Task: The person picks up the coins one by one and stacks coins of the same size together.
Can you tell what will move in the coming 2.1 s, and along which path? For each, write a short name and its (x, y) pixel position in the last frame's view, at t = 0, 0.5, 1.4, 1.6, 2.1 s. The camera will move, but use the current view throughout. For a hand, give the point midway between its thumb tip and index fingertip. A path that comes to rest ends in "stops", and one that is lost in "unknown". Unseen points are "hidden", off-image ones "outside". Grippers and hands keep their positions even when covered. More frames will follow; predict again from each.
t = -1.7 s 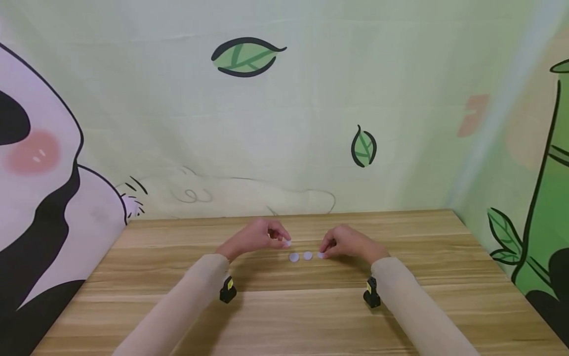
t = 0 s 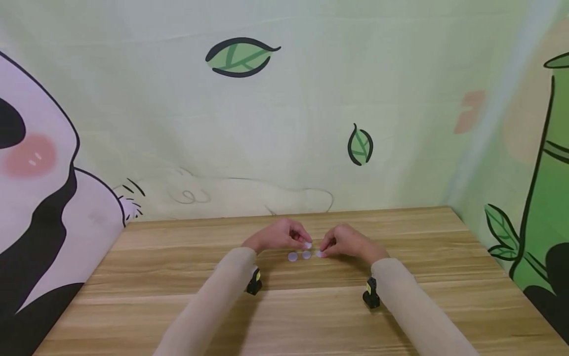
small silver coin: (308, 245) (310, 244) (316, 247) stops

